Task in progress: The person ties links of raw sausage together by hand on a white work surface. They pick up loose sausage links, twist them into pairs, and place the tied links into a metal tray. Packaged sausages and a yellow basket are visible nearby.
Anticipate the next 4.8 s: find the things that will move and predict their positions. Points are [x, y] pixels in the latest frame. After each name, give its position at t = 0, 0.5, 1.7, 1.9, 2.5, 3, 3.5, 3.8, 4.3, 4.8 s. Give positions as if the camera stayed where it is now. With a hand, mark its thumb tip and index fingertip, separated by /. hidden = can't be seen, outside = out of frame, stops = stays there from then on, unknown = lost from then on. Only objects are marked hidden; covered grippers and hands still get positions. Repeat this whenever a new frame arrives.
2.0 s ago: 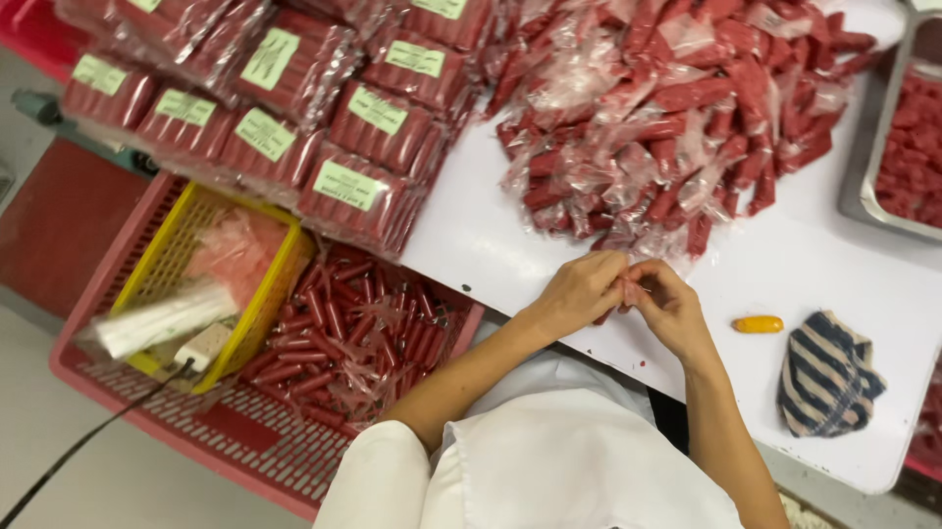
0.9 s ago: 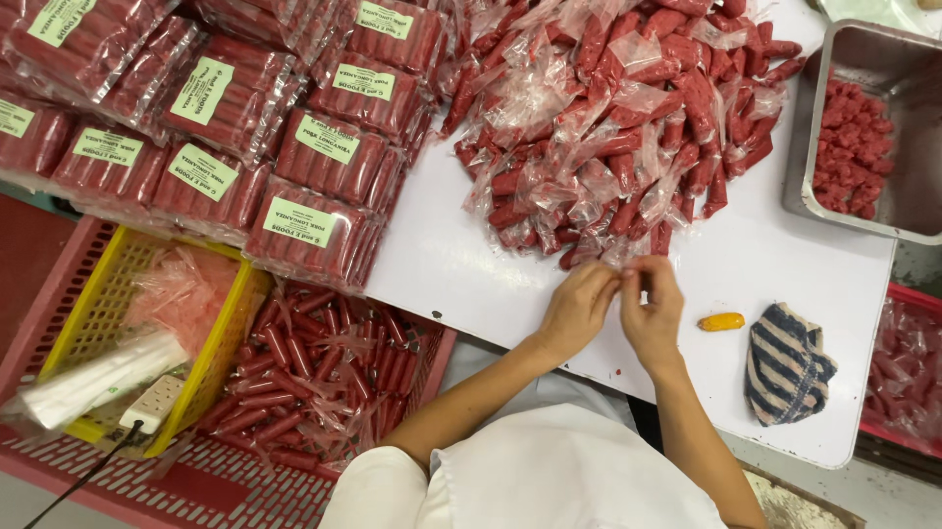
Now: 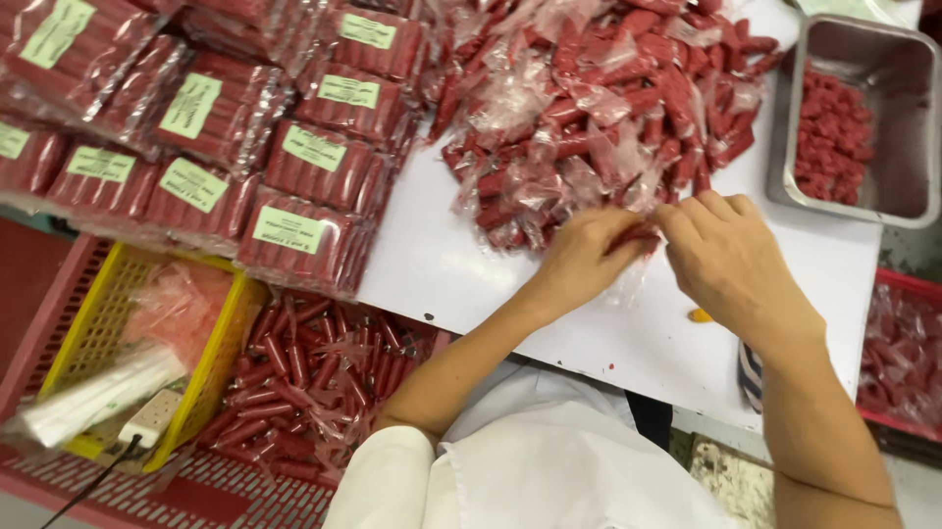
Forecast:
red sausage link in plastic casing: [630, 238] [596, 293] [663, 282] [598, 272] [613, 302] [639, 307] [608, 300] [644, 307] [617, 295] hidden
left hand: [654, 242]/[651, 228] [617, 258]/[627, 284] [676, 271]/[676, 290] [614, 303]/[614, 296] [608, 297]/[611, 291] [638, 304]/[635, 303] [604, 288]/[602, 295] [646, 313]/[649, 312] [627, 292]/[633, 292] [487, 259]/[479, 215]
right hand: [681, 233]/[666, 224] [687, 245]/[659, 200] [834, 183]/[825, 151] [640, 313]/[635, 282] [626, 317]/[624, 319] [646, 315]/[646, 296] [609, 295]/[603, 281] [649, 290]/[644, 291] [666, 244]/[664, 243] [574, 156]/[574, 141]

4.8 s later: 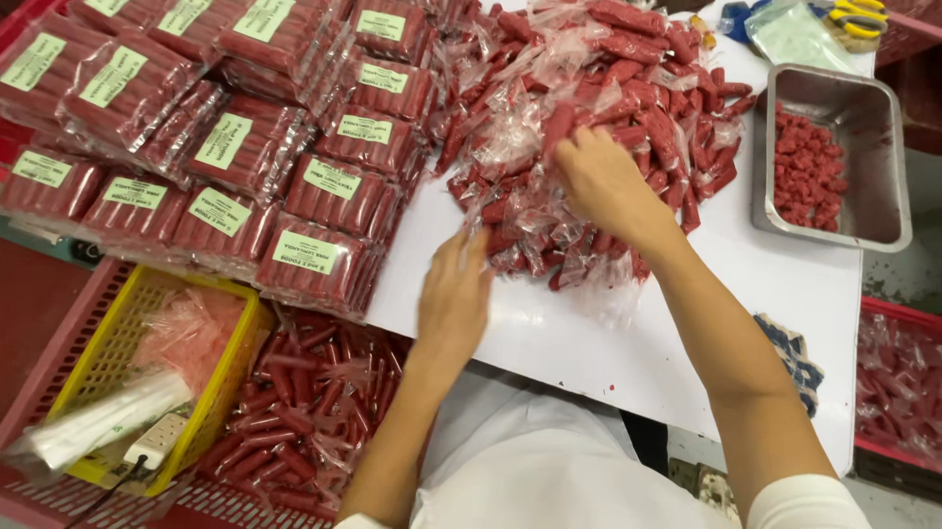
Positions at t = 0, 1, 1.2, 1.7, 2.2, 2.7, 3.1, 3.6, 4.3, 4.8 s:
red sausage link in plastic casing: [559, 132] [618, 289] [675, 287] [720, 365] [633, 288] [649, 356] [632, 346] [624, 327] [593, 308] [625, 309]
left hand: [491, 271]/[484, 229] [622, 286]/[629, 293] [664, 299]/[666, 306] [772, 331]/[754, 340] [640, 245]/[655, 254] [629, 355]/[630, 343] [623, 321]/[624, 311] [632, 319]/[636, 312] [592, 302]/[592, 304] [628, 307]/[636, 307]
right hand: [570, 179]/[570, 166] [624, 300]/[629, 258] [677, 296]/[682, 299] [788, 312]/[783, 307] [783, 193]/[774, 168] [640, 356]/[637, 362] [657, 325]/[639, 323] [637, 319]/[629, 320] [599, 307]/[593, 297] [650, 298]/[650, 298]

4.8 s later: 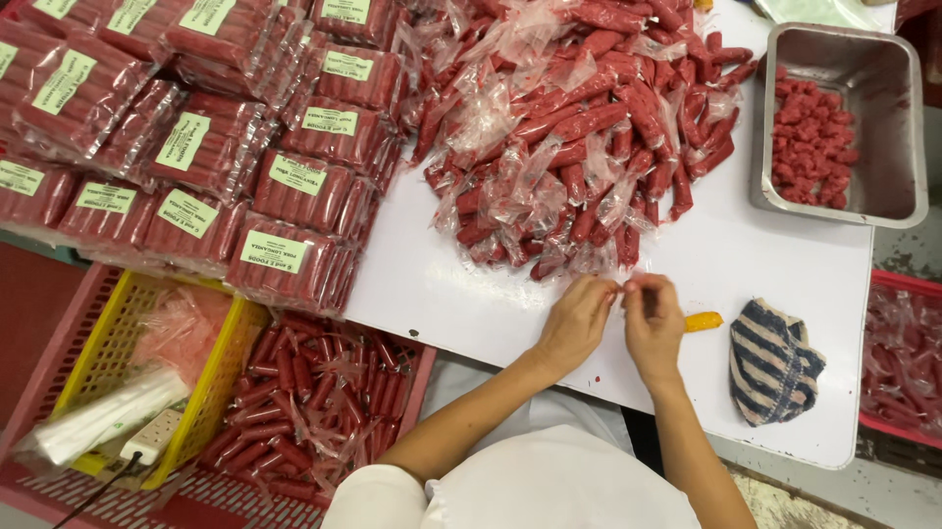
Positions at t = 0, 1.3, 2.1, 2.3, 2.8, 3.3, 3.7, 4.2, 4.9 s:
red sausage link in plastic casing: hidden [622, 337] [682, 317] [729, 329] [635, 323] [580, 369] [591, 333] [569, 314] [611, 323]
left hand: [609, 295]/[617, 294] [666, 294]/[664, 317] [723, 292]/[706, 307] [768, 296]/[749, 309] [641, 309]/[646, 324] [573, 370]/[577, 361] [599, 315]/[597, 304] [561, 307]/[557, 305] [602, 317]/[609, 322]
right hand: [636, 284]/[636, 284] [723, 232]/[709, 231] [706, 298]/[722, 303] [788, 291]/[792, 288] [829, 192]/[857, 140] [591, 341]/[576, 335] [613, 314]/[603, 315] [572, 309]/[569, 299] [621, 301]/[618, 302]

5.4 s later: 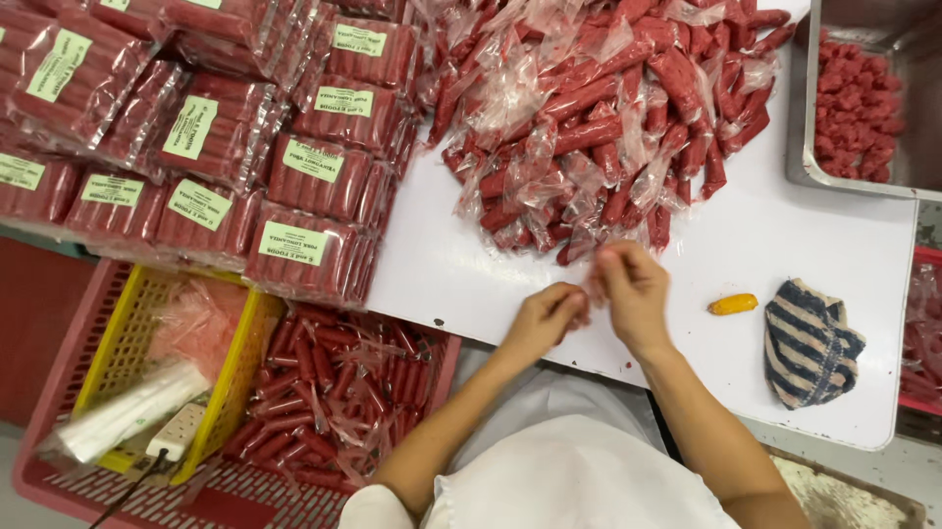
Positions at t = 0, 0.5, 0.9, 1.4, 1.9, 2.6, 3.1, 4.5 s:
red sausage link in plastic casing: hidden [575, 139] [673, 319] [603, 343] [648, 283] [646, 295] [695, 252] [664, 271]
left hand: [581, 297]/[589, 299] [505, 261]/[505, 221] [678, 315]/[695, 305] [614, 328]/[604, 350] [675, 255]/[692, 248] [681, 249]/[658, 267] [710, 193]/[693, 216] [675, 274]/[683, 273]
right hand: [604, 251]/[598, 260] [563, 208]/[571, 205] [678, 302]/[669, 289] [638, 269]/[643, 285] [728, 282]/[708, 247] [680, 265]/[698, 255] [884, 129]/[894, 135] [735, 287]/[739, 274]

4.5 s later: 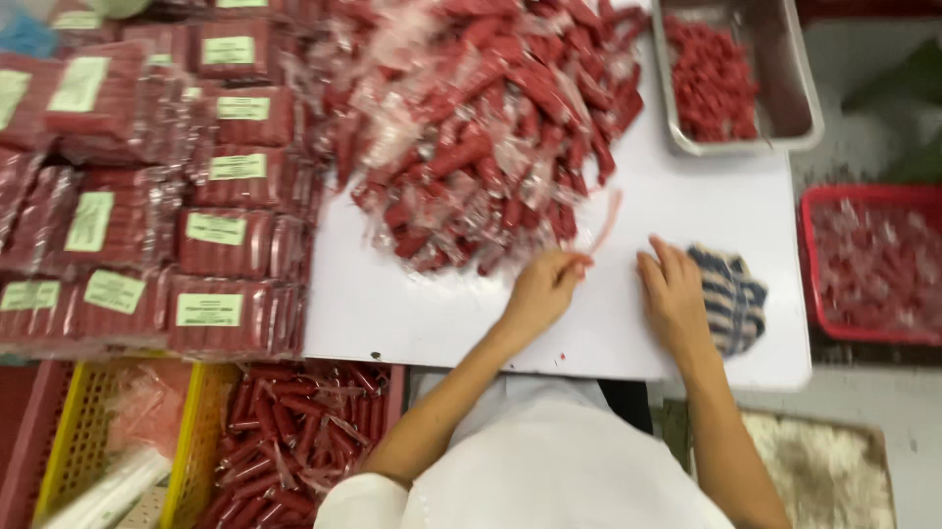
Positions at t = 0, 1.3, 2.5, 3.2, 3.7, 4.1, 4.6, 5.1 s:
red sausage link in plastic casing: [574, 264] [568, 298] [575, 314] hidden hidden hidden hidden hidden
red sausage link in plastic casing: hidden hidden hidden hidden [592, 301] [464, 309] [529, 290] [521, 292]
left hand: [583, 265]/[591, 263] [557, 299]/[555, 298] [578, 314]/[580, 314] [526, 297]/[533, 264] [605, 294]/[603, 302] [498, 315]/[499, 321] [532, 305]/[534, 288] [519, 293]/[516, 290]
right hand: [642, 267]/[642, 255] [572, 299]/[568, 281] [614, 269]/[613, 276] [588, 269]/[589, 266] [632, 236]/[641, 252] [519, 269]/[543, 278] [550, 279]/[546, 293] [533, 288]/[524, 274]

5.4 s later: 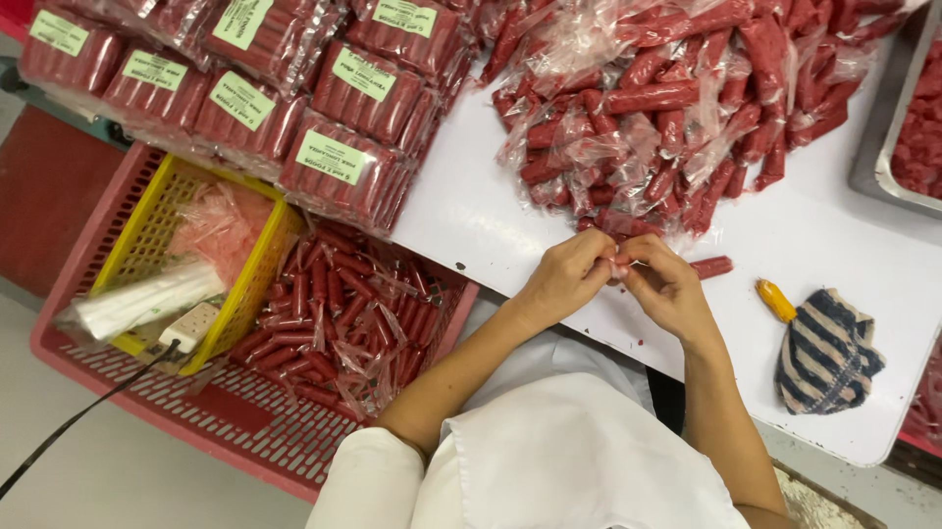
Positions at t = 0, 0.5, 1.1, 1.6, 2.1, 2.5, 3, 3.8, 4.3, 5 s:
red sausage link in plastic casing: [618, 272] [668, 299] [486, 255] hidden hidden hidden hidden hidden hidden hidden
red sausage link in plastic casing: [702, 270] [702, 270] [691, 272] [696, 288] [619, 280] [662, 228] [714, 266] [651, 235] [630, 251] [650, 293]
left hand: [607, 257]/[609, 259] [676, 288]/[675, 289] [500, 267]/[497, 266] [727, 304]/[723, 296] [654, 235]/[669, 257] [668, 236]/[670, 232] [799, 216]/[770, 224] [663, 243]/[662, 241] [654, 265]/[654, 253] [675, 284]/[677, 278]
right hand: [617, 270]/[614, 262] [673, 280]/[671, 276] [724, 262]/[724, 281] [763, 290]/[755, 273] [784, 209]/[779, 173] [684, 234]/[688, 218] [814, 221]/[816, 225] [691, 269]/[686, 251] [674, 273]/[675, 272] [680, 282]/[679, 272]

